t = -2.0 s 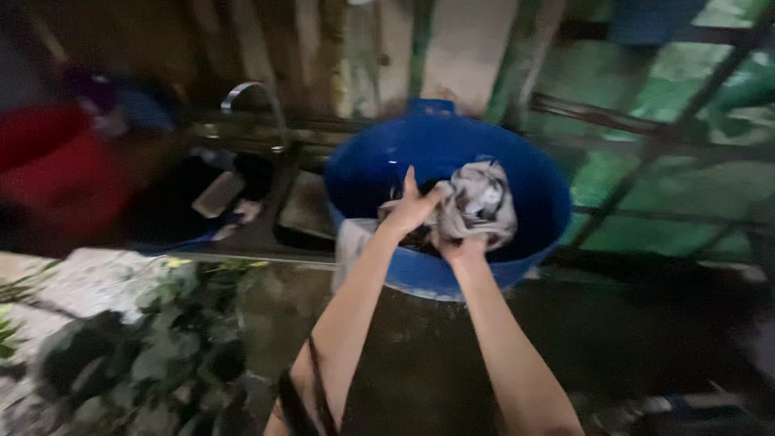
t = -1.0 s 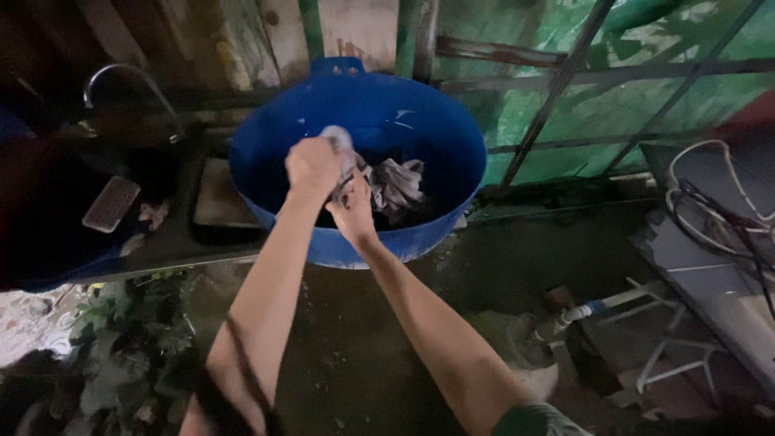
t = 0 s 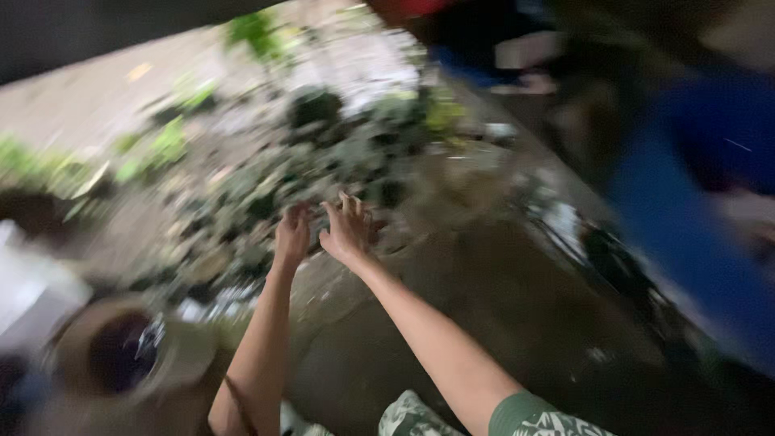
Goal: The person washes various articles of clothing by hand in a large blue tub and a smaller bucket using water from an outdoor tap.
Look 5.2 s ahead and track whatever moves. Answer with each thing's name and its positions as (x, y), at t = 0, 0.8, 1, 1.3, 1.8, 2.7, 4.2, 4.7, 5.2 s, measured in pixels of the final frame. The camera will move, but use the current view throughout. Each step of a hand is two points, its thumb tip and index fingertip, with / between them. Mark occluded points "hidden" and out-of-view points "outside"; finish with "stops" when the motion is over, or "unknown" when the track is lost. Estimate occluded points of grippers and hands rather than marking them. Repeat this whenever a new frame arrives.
purple garment: (119, 345) (119, 345) (119, 345) (119, 345) (145, 315) (181, 290) (642, 189) (710, 211) (710, 211)
left hand: (302, 208)/(305, 203) (167, 368)/(158, 360) (157, 356)/(147, 348) (162, 357)/(147, 349) (200, 350)/(152, 360) (125, 330)/(140, 313) (714, 185)/(717, 127) (637, 182)/(639, 153) (391, 179)/(388, 175)
right hand: (325, 233)/(328, 204) (182, 353)/(158, 340) (179, 355)/(154, 343) (181, 362)/(176, 358) (70, 283)/(70, 289) (147, 261)/(148, 268) (726, 235)/(705, 195) (719, 191)/(680, 179) (420, 159)/(414, 161)

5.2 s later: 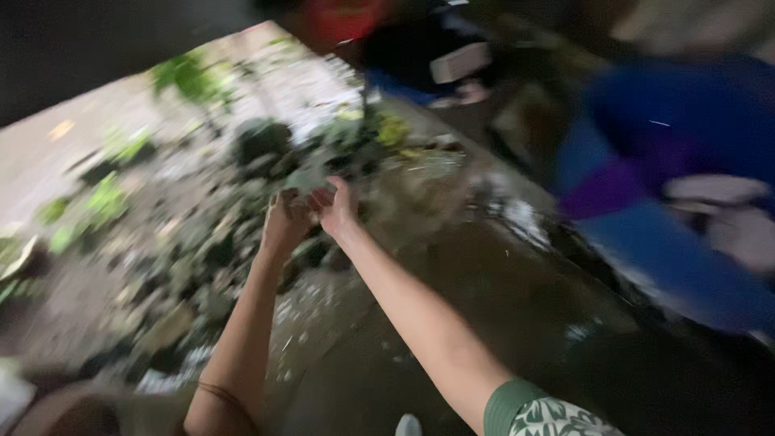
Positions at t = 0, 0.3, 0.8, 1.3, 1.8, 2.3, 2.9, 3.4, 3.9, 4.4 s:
dark navy garment with white band: (133, 421) (133, 421) (133, 421) (190, 384) (135, 391) (129, 367) (133, 350) (120, 322) (161, 323) (239, 271)
left hand: (305, 209)/(301, 205) (210, 317)/(203, 307) (187, 432)/(178, 424) (146, 434)/(133, 429) outside/(158, 435) (124, 411)/(122, 410) (62, 360)/(85, 343) (75, 411)/(85, 402) (93, 348)/(121, 328) (197, 271)/(187, 256)
right hand: (335, 182)/(329, 185) (226, 272)/(227, 268) (189, 389)/(179, 381) (198, 431)/(185, 417) (142, 357)/(140, 368) (80, 317)/(66, 335) (182, 373)/(169, 348) (166, 296)/(151, 295) (178, 305)/(170, 303) (286, 252)/(272, 251)

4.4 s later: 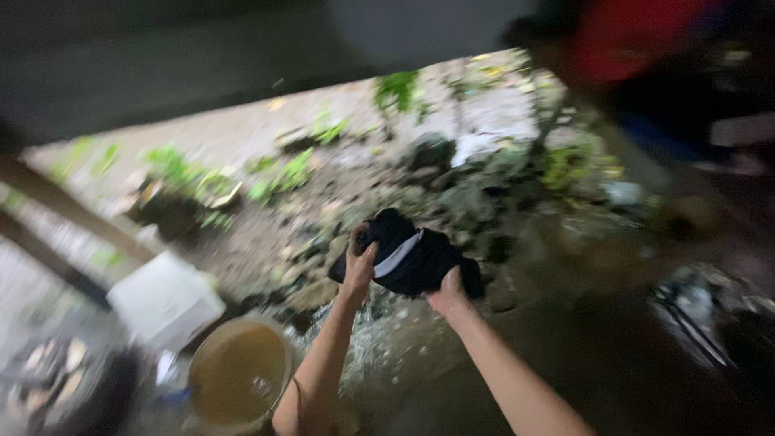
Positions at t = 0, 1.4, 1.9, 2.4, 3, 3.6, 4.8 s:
dark navy garment with white band: (409, 257) outside outside outside hidden hidden hidden
off-white plastic bucket: (240, 375) (240, 375) (240, 375) (240, 375) (240, 375) (240, 375) (252, 251)
left hand: (376, 243)/(370, 226) outside outside (709, 292)/(729, 283) (320, 364)/(315, 354) (285, 363)/(283, 361) (263, 336)/(260, 342)
right hand: (447, 254)/(432, 248) outside outside outside (412, 337)/(391, 310) (311, 350)/(316, 323) (294, 315)/(294, 322)

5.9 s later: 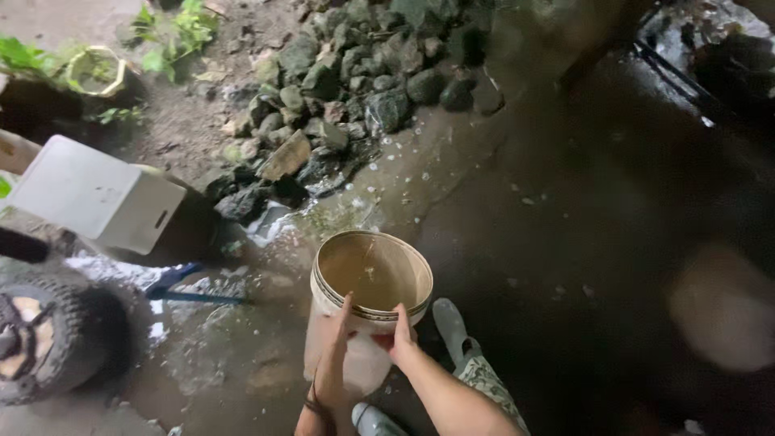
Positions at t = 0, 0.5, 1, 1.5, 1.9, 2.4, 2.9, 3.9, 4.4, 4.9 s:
off-white plastic bucket: (363, 305) (379, 281) (377, 273) (372, 269) (381, 268) (414, 235) (428, 215) (377, 192) (370, 163) (413, 103)
left hand: (348, 302)/(350, 325) (370, 261)/(362, 289) (366, 244)/(359, 275) (365, 241)/(359, 269) (370, 253)/(367, 281) (409, 229)/(404, 256) (424, 194)/(419, 214) (417, 178)/(403, 198) (448, 173)/(434, 183) (510, 158)/(491, 159)
right hand: (400, 302)/(385, 312) (412, 276)/(391, 291) (408, 261)/(391, 277) (407, 257)/(391, 276) (420, 259)/(405, 280) (460, 243)/(438, 254) (470, 210)/(452, 218) (451, 207)/(436, 222) (451, 221)/(436, 228) (479, 193)/(460, 196)

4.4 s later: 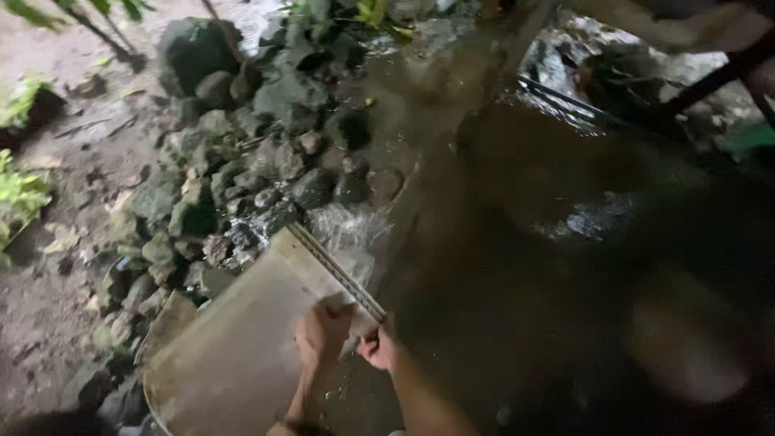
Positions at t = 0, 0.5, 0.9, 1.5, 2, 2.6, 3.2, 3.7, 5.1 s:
off-white plastic bucket: (260, 345) (284, 263) (304, 277) (287, 337) outside outside outside outside outside
left hand: (355, 304)/(346, 313) (413, 261)/(396, 264) (420, 278)/(407, 274) (300, 337)/(300, 352) outside outside outside outside outside
right hand: (387, 311)/(373, 328) (403, 276)/(385, 289) (414, 288)/(402, 300) (369, 284)/(354, 303) (243, 370)/(271, 332) outside/(254, 388) (265, 431)/(271, 407) (258, 411)/(258, 362) (172, 418)/(176, 401)

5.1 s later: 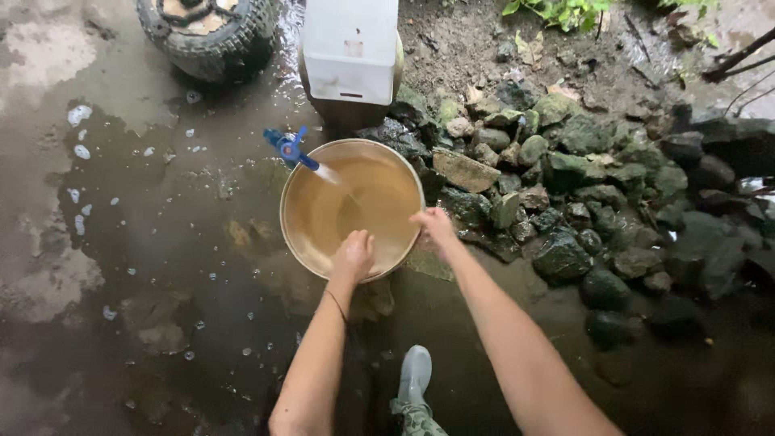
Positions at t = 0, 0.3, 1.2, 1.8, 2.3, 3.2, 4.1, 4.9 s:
off-white plastic bucket: (352, 211) (390, 224) (453, 222) (377, 210) (365, 211) (362, 227) (366, 243) (373, 219)
left hand: (373, 240)/(370, 240) (387, 225)/(383, 237) (336, 214)/(357, 233) (390, 264)/(394, 259) (360, 278)/(364, 263) (389, 255)/(382, 258) (365, 230)/(356, 218) (319, 185)/(321, 175)
right hand: (416, 213)/(422, 208) (396, 228)/(402, 227) (363, 212)/(365, 212) (438, 247)/(432, 255) (427, 221)/(438, 212) (419, 229)/(433, 211) (409, 223)/(413, 221) (335, 175)/(333, 171)

